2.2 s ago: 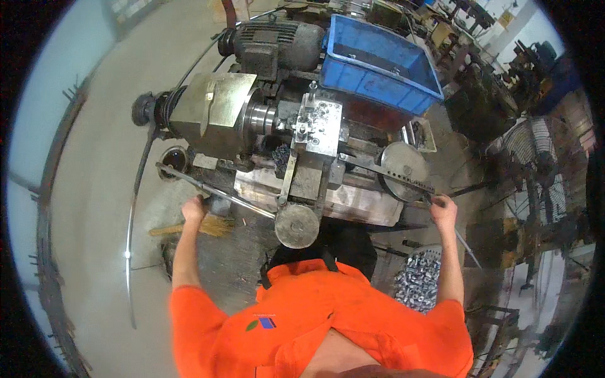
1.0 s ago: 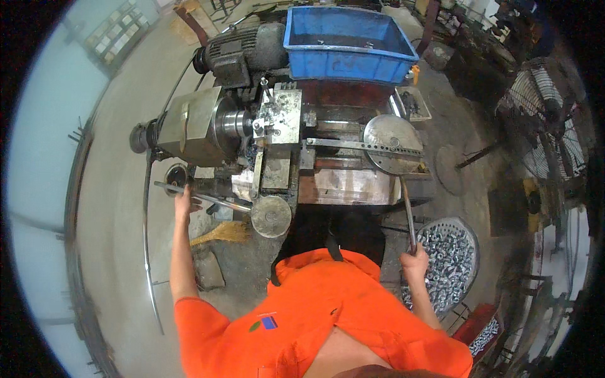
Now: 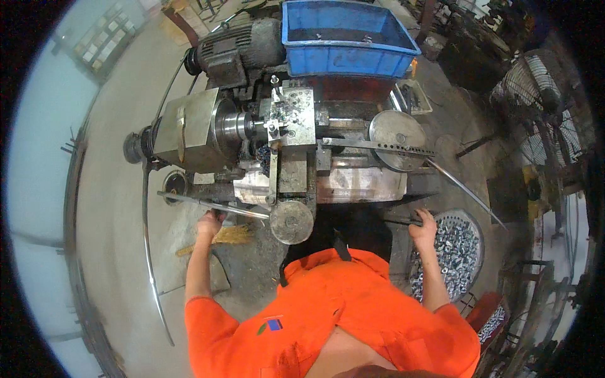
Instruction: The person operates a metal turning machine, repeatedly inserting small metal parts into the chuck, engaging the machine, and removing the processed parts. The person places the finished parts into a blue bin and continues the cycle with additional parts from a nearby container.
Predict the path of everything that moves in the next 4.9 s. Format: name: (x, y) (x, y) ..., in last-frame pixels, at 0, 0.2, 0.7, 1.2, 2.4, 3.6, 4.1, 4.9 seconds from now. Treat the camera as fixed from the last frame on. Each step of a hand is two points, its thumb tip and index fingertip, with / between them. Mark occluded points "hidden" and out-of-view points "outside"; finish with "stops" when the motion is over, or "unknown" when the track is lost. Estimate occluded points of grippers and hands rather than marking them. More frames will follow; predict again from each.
long steel chuck clamping lever: (146, 236) (146, 236) (146, 236) (146, 236) (156, 206) (164, 232) (168, 242) (140, 239)
small metal part: hidden hidden hidden hidden hidden (456, 191) (270, 119) (270, 115)
left hand: (223, 215)/(213, 214) (226, 212)/(219, 220) (229, 218)/(219, 219) (135, 239)/(132, 238) (168, 238)/(168, 242) (174, 241)/(175, 243) (184, 263)/(174, 263) (141, 268)/(138, 267)
right hand: (413, 226)/(419, 209) (404, 226)/(406, 213) (390, 184)/(387, 170) (261, 135)/(258, 127) (435, 149)/(433, 135) (453, 202)/(449, 192) (276, 134)/(268, 128) (259, 132)/(261, 127)

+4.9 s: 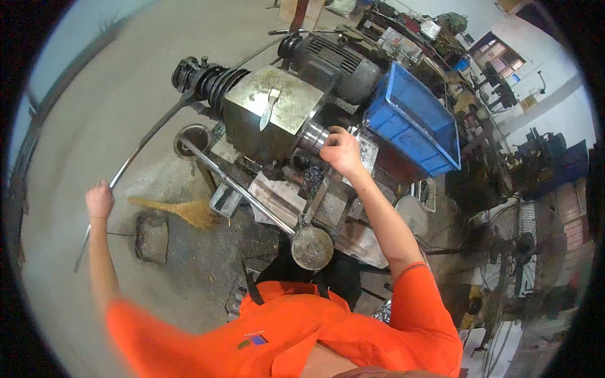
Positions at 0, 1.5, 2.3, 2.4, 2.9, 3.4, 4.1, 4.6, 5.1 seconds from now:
straight steel feed lever on a disc with perforated link: hidden (399, 287) (400, 289) (409, 293) (434, 284) (435, 286) (442, 290) stops
long steel chuck clamping lever: (128, 163) (137, 177) (137, 177) (137, 177) (137, 177) (137, 177) (146, 166) (155, 180) (167, 173)
steel tool post carriage: (363, 153) (345, 154) (354, 158) (355, 158) (353, 158) (361, 158) stops
small metal part: (330, 141) (326, 146) (326, 146) (326, 146) (326, 146) (326, 146) (326, 146) (315, 141) (413, 113)
left hand: (106, 193)/(104, 190) (199, 158)/(197, 166) (185, 196)/(182, 202) (183, 202)/(181, 209) (213, 189)/(204, 184) (219, 199)/(212, 196) (168, 161)/(166, 156) (152, 201)/(142, 208) (171, 194)/(164, 195)
right hand: (324, 151)/(325, 148) (389, 306)/(398, 303) (390, 307)/(404, 298) (404, 303)/(416, 296) (415, 285)/(435, 275) (415, 282)/(433, 276) (348, 171)/(350, 152) (312, 158)/(314, 150) (406, 132)/(410, 123)

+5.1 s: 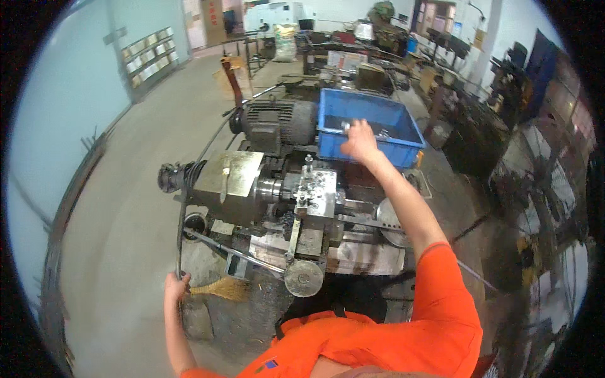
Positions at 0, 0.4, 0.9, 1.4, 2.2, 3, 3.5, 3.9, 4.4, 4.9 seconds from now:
straight steel feed lever on a disc with perforated link: (470, 271) (470, 271) (470, 271) (470, 271) (470, 271) (470, 271) (470, 271) (459, 264) (450, 274) (417, 287)
long steel chuck clamping lever: (179, 260) (180, 251) (170, 242) (170, 247) (178, 263) (154, 264) (151, 251) (156, 264) stops
small metal part: hidden hidden (447, 302) (443, 296) (295, 191) (288, 188) stops
left hand: (188, 275)/(183, 278) (179, 268)/(177, 273) (173, 266)/(169, 264) (171, 269)/(167, 272) (186, 285)/(175, 281) (148, 293)/(146, 294) (153, 260)/(147, 257) (226, 272)/(220, 266) (197, 243)/(199, 249) (203, 231)/(210, 244)
right hand: (347, 146)/(348, 137) (417, 189)/(416, 174) (447, 302)/(449, 301) (442, 296)/(446, 296) (309, 211)/(303, 200) (289, 195)/(292, 191) (325, 203)/(325, 195) (430, 247)/(431, 242) (452, 285)/(456, 282) (413, 315)/(417, 312)

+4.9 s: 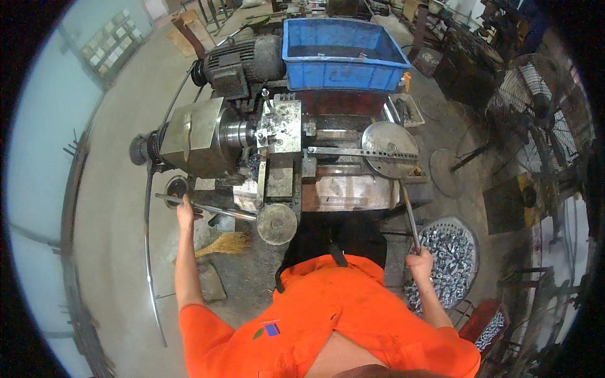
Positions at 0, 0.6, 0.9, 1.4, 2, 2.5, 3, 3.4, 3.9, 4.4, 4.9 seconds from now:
straight steel feed lever on a disc with perforated link: (413, 225) (443, 213) (465, 191) stops
long steel chuck clamping lever: (147, 241) (147, 241) (147, 241) (147, 241) (147, 241) (153, 233) (162, 229) (158, 209) (153, 204) (163, 218) (155, 249)
small metal part: (249, 133) (249, 133) (249, 133) (249, 133) (249, 133) (248, 133) (279, 83) hidden hidden hidden hidden
small metal part: hidden hidden hidden hidden hidden hidden hidden hidden (449, 241) (454, 229) (297, 187)
left hand: (184, 193)/(195, 204) (185, 194)/(195, 208) (185, 199)/(196, 205) (228, 220)/(222, 228) (217, 232)/(214, 229) (155, 244)/(155, 252) (176, 246)/(172, 251) (163, 231)/(162, 232) (162, 228)/(160, 230) (175, 233)/(169, 234) (294, 183)/(298, 176)
right hand: (411, 257)/(415, 253) (449, 229)/(460, 215) (448, 194)/(463, 177) (393, 230)/(396, 218) (323, 154)/(318, 139) (255, 143)/(255, 139) (286, 98)/(284, 90) (354, 172)/(349, 153) (451, 239)/(453, 240) (453, 227)/(458, 227) (308, 215)/(297, 204)

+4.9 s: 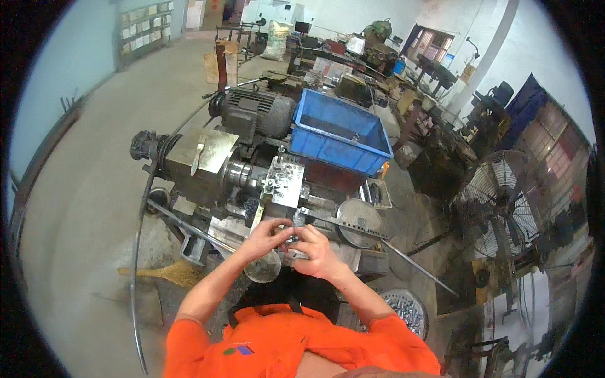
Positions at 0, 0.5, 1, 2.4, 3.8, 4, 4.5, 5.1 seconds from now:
straight steel feed lever on a disc with perforated link: (421, 267) (421, 267) (421, 267) (421, 267) (367, 287) (381, 289) (416, 269) (415, 272)
long steel chuck clamping lever: (135, 250) (135, 250) (140, 227) (117, 234) stops
small metal part: (289, 235) (280, 232) (260, 178) (253, 180) stops
left hand: (290, 231)/(292, 227) (274, 224)/(281, 219) (148, 235)/(141, 225) (189, 257)/(182, 250) (166, 224)/(166, 231) (160, 266)/(160, 272) (182, 243)/(174, 240) (195, 255)/(185, 251)
right hand: (297, 261)/(291, 249) (289, 256)/(278, 243) (265, 191)/(264, 186) (367, 221)/(361, 211) (363, 311)/(367, 306) (381, 303)/(391, 293) (386, 276)/(402, 260) (362, 280)/(364, 272)

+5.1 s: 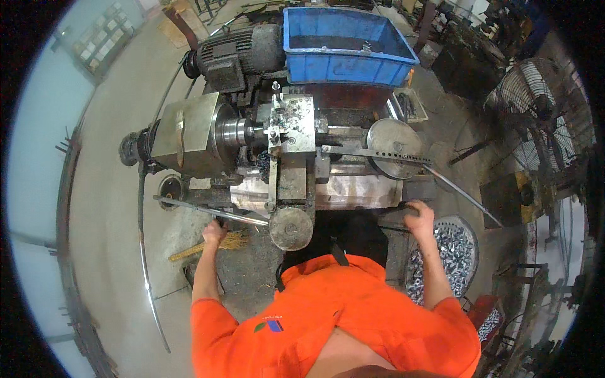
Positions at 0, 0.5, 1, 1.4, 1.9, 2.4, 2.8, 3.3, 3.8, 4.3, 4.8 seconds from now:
long steel chuck clamping lever: (142, 241) (142, 241) (139, 250) (158, 247) (156, 217) (158, 222) (162, 223) (178, 218) stops
small metal part: (258, 130) (258, 130) (243, 133) (263, 123) hidden hidden hidden hidden hidden hidden hidden
small metal part: hidden hidden hidden hidden hidden hidden (455, 228) (373, 196) (308, 211) (289, 210) (265, 140)
left hand: (228, 224)/(218, 223) (226, 225)/(216, 224) (144, 261)/(142, 268) (174, 263)/(166, 266) (161, 241)/(160, 243) (165, 246)/(162, 246) (168, 243)/(165, 242) (231, 184)/(234, 184) (294, 202)/(302, 202) (294, 213)/(290, 211) (162, 269)/(152, 264)
right hand: (408, 215)/(409, 204) (369, 170)/(364, 154) (250, 150)/(249, 139) (271, 131)/(271, 122) (377, 148)/(375, 127) (456, 234)/(460, 233) (456, 227)/(459, 228) (365, 223)/(363, 208) (317, 247)/(312, 236) (307, 236)/(296, 228) (280, 163)/(271, 151)

